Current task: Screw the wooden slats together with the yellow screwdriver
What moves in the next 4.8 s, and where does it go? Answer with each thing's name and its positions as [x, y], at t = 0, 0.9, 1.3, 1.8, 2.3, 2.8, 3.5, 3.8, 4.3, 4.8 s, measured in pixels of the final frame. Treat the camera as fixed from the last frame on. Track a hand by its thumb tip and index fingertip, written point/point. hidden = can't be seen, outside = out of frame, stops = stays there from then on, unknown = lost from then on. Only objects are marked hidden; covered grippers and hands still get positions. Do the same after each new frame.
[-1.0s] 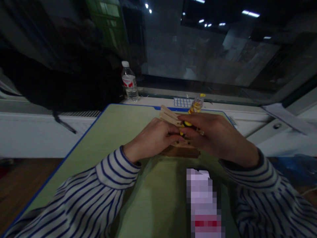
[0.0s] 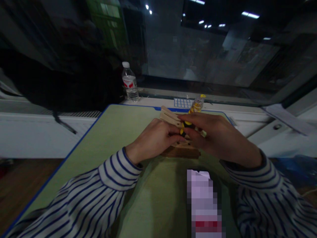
right hand: [188, 130]/[177, 120] [187, 129]/[178, 120] [187, 131]/[178, 116] [188, 131]/[179, 121] [187, 131]/[182, 120] [186, 130]/[179, 120] [185, 132]/[178, 119] [185, 131]/[178, 120] [186, 132]/[179, 116] [185, 134]/[177, 126]

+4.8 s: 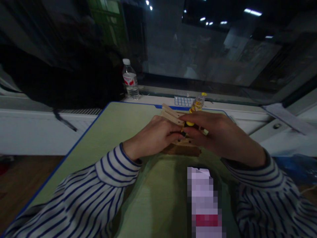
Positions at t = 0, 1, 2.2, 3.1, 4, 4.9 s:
left hand: [184, 137]/[189, 136] [183, 137]/[182, 138] [183, 137]/[185, 137] [186, 137]/[184, 135] [184, 136]/[187, 136] [183, 137]/[187, 135]

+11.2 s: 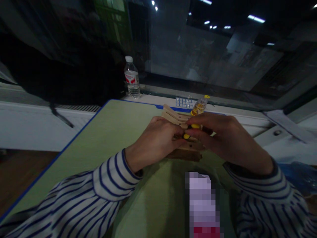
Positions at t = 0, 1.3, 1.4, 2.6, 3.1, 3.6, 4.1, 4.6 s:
yellow and black screwdriver: [191, 130] [187, 124] [186, 123] hidden [185, 121] [189, 123] [188, 123] [188, 125]
left hand: [185, 141]/[186, 138] [187, 139]/[189, 142] [187, 139]/[189, 142] [184, 138]/[186, 139] [189, 137]/[189, 136] [183, 136]/[191, 136] [188, 137]/[188, 140] [183, 136]/[189, 139]
right hand: [190, 134]/[185, 130] [189, 131]/[178, 118] [190, 129]/[178, 118] unknown

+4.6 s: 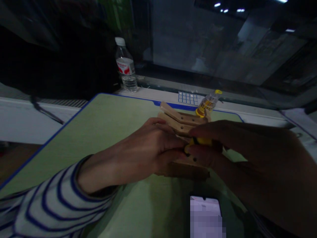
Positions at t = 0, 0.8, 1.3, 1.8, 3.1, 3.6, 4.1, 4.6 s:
left hand: [186, 152]/[195, 155] [193, 157]/[194, 161] [188, 156]/[198, 163] [191, 160]/[189, 156] [189, 157]/[192, 157] [192, 160]/[197, 151] [190, 157]/[190, 156] [193, 157]/[194, 150]
right hand: [196, 148]/[184, 137] [200, 150]/[180, 137] [193, 150]/[182, 137] [197, 153]/[179, 132] [198, 151]/[185, 137] [192, 147]/[189, 137] [202, 151]/[184, 140] [195, 147]/[188, 135]

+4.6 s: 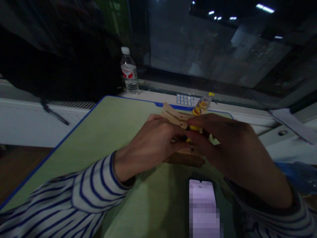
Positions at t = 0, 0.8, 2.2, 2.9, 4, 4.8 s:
yellow and black screwdriver: [192, 132] [191, 132] [191, 134] [192, 132] [194, 132] [218, 133]
left hand: [190, 144]/[191, 140] [190, 145]/[193, 142] [186, 144]/[187, 146] [188, 145]/[186, 144] [190, 145]/[190, 144] [202, 136]/[200, 141]
right hand: [191, 133]/[186, 126] [191, 133]/[187, 128] [193, 135]/[185, 131] [195, 136]/[186, 133] [195, 136]/[185, 128] [226, 133]/[212, 127]

